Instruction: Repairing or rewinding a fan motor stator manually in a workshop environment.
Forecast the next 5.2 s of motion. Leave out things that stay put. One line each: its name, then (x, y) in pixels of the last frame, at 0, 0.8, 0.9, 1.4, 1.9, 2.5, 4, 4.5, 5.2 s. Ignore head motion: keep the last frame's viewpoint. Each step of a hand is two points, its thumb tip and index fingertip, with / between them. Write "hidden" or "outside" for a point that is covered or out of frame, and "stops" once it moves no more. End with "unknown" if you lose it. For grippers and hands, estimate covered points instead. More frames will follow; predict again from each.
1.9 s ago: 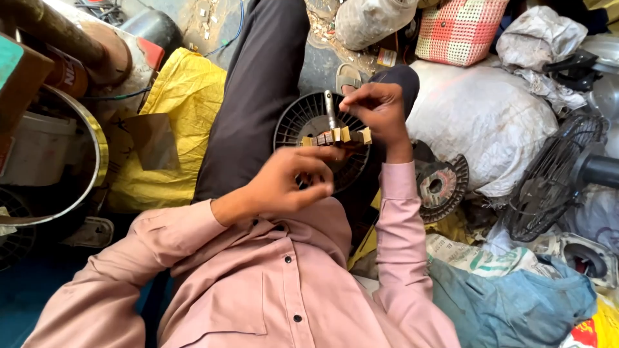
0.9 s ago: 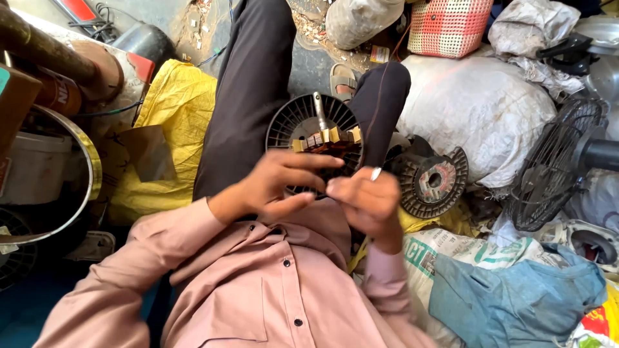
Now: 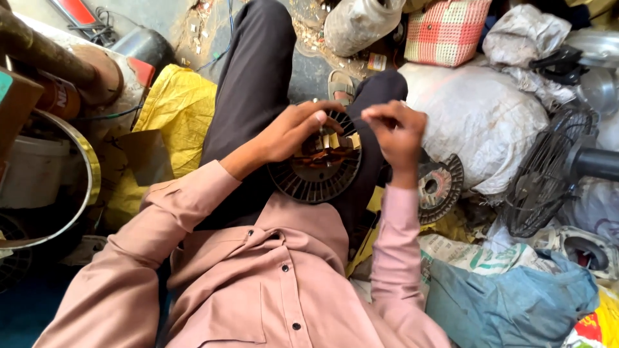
thin copper winding wire: (360, 119) (336, 118) (335, 106) (344, 108) (332, 180) (339, 119) (343, 157) (342, 122) (360, 122)
left hand: (322, 112)/(341, 105) (313, 197)/(320, 194) (314, 199)/(322, 194) (324, 131)/(340, 110) (313, 110)/(330, 110) (309, 207)/(319, 196) (312, 216)/(324, 205) (325, 159)/(330, 143) (331, 121)/(350, 110)
right hand: (361, 114)/(365, 112) (337, 114)/(337, 113) (333, 103)/(337, 98) (346, 101)/(348, 97) (335, 181)/(337, 181) (340, 117)/(343, 115) (345, 152)/(348, 154) (343, 118)/(346, 113) (364, 117)/(368, 116)

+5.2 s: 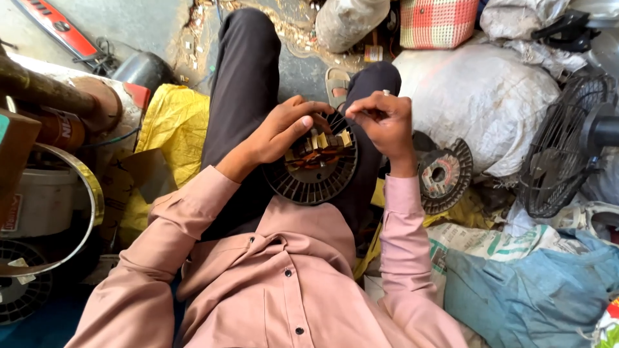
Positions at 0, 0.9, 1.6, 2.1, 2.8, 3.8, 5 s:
fan motor stator with steel shaft: (320, 145) (322, 141) (328, 152) (327, 159) (327, 160) (321, 160) (321, 153)
thin copper winding wire: (344, 119) (363, 117) (380, 114) (380, 103) (378, 93) (350, 107) (343, 106)
left hand: (310, 122)/(330, 108) (319, 181)/(322, 177) (325, 180)/(330, 175) (320, 177)/(326, 175) (311, 185)/(321, 180) (312, 188)/(321, 183) (311, 192)/(323, 182)
right hand: (348, 113)/(352, 111) (331, 183)/(329, 179) (345, 163)/(358, 144) (348, 156)/(354, 145) (335, 157)/(349, 137) (342, 158)/(348, 148) (328, 152)/(329, 146)

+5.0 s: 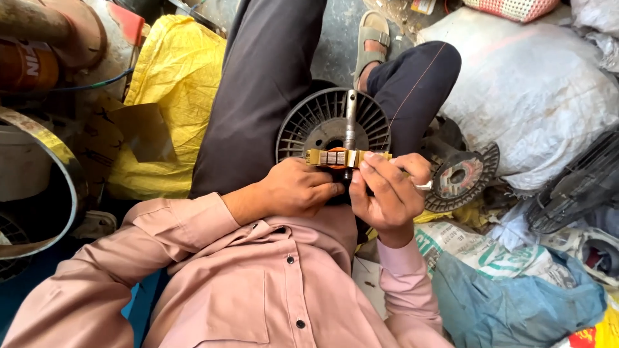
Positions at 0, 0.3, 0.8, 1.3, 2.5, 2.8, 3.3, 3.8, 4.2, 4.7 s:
fan motor stator with steel shaft: (346, 159) (348, 161) (347, 163) (351, 154) (371, 178) (364, 166) (362, 161) (366, 175) (359, 164) (357, 162)
thin copper winding wire: (394, 118) (393, 119) (401, 107) (388, 137) (416, 66) (428, 69) (427, 198) (417, 175) (390, 222) (411, 208)
left hand: (324, 196)/(340, 190) (325, 196)/(340, 190) (328, 197)/(341, 192) (337, 207)/(349, 203) (329, 178)/(340, 157) (378, 127)/(396, 117) (376, 125)/(389, 114) (366, 144)/(374, 134) (334, 232)/(344, 226) (351, 210)/(350, 198)
right hand: (359, 169)/(362, 163) (354, 173)/(357, 162) (370, 172)/(371, 156) (393, 136)/(392, 131) (423, 48)/(420, 54) (460, 54)/(451, 61) (467, 204)/(452, 193) (374, 239)/(366, 232) (440, 221)/(423, 213) (447, 196)/(431, 180)

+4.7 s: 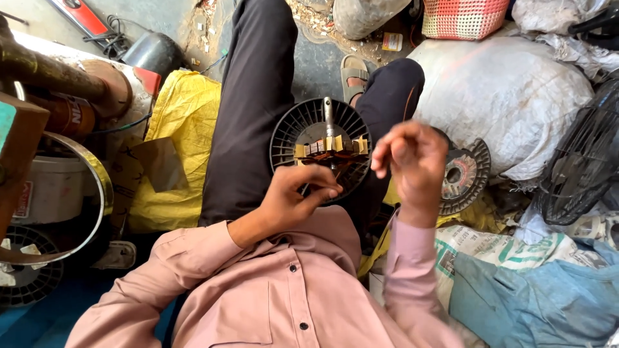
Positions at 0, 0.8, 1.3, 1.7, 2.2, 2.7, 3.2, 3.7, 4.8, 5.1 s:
thin copper winding wire: (375, 168) (348, 175) (336, 106) (370, 108) (335, 191) (341, 108) (370, 141) (334, 190) (332, 186) (370, 133)
left hand: (333, 189)/(330, 178) (336, 194)/(339, 163) (326, 183)/(304, 191) (332, 125)/(346, 108) (311, 183)/(308, 183) (318, 197)/(318, 193) (319, 113)/(336, 96) (310, 216)/(320, 206) (307, 102)/(326, 103) (314, 210)/(327, 180)
right hand: (397, 147)/(387, 143) (350, 172)/(354, 170) (336, 102)/(340, 100) (371, 102)/(374, 104) (330, 200)/(336, 198) (338, 104)/(342, 101) (369, 132)/(373, 134) (336, 182)/(340, 183) (333, 186)/(338, 188) (336, 170)/(339, 170)

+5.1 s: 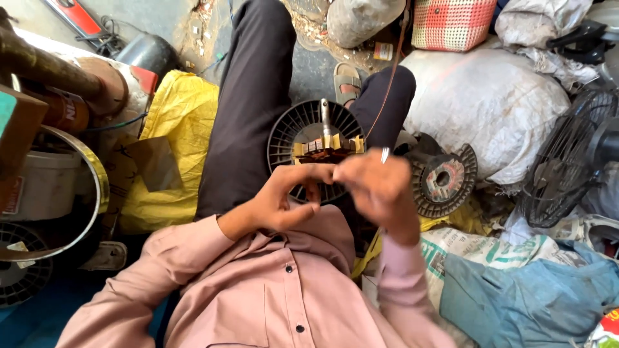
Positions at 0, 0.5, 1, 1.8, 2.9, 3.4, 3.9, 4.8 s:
fan motor stator with steel shaft: (328, 147) (334, 144) (334, 147) (328, 142) (336, 115) (342, 145) (353, 154) (354, 156)
thin copper winding wire: (370, 130) (345, 113) (365, 111) (329, 190) (369, 130) hidden hidden hidden
left hand: (315, 204)/(329, 175) (318, 152)/(327, 127) (330, 126)/(347, 104) (316, 200)/(319, 192) (327, 115)/(343, 113) (325, 109)/(336, 111) (314, 76)/(327, 83) (329, 94)/(335, 99)
right hand: (338, 166)/(341, 166) (345, 107)/(349, 106) (371, 96)/(373, 100) (327, 191)/(333, 188) (384, 124)/(387, 126) (335, 189)/(336, 181) (324, 242)/(323, 235) (317, 205)/(317, 200)

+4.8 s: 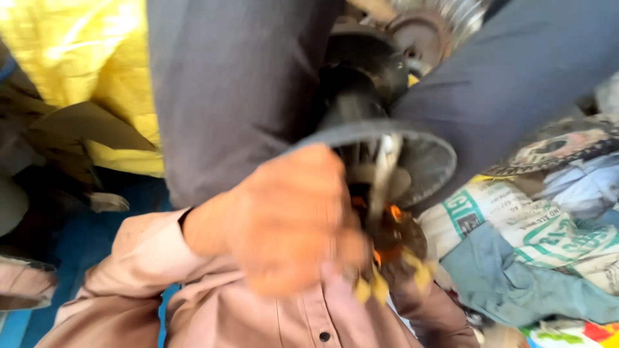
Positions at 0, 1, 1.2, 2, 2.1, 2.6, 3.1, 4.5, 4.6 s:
fan motor stator with steel shaft: (385, 249) (345, 317) (344, 293) (336, 288) (332, 274) (349, 314) (336, 295) (332, 287) (331, 281)
thin copper winding wire: hidden (354, 281) (363, 206) (400, 312) (382, 320) (376, 338) outside outside outside
left hand: (335, 262)/(352, 248) (313, 335)/(324, 337) (318, 313)/(328, 314) (312, 304)/(357, 253) (316, 290)/(359, 239) (330, 310)/(337, 315) (319, 314)/(334, 312) (307, 300)/(309, 306) (313, 303)/(323, 303)
right hand: (326, 229)/(327, 230) (355, 278)/(363, 282) (361, 211)/(368, 196) (400, 315)/(409, 306) (384, 326)/(393, 318) (368, 276)/(371, 278) outside outside outside

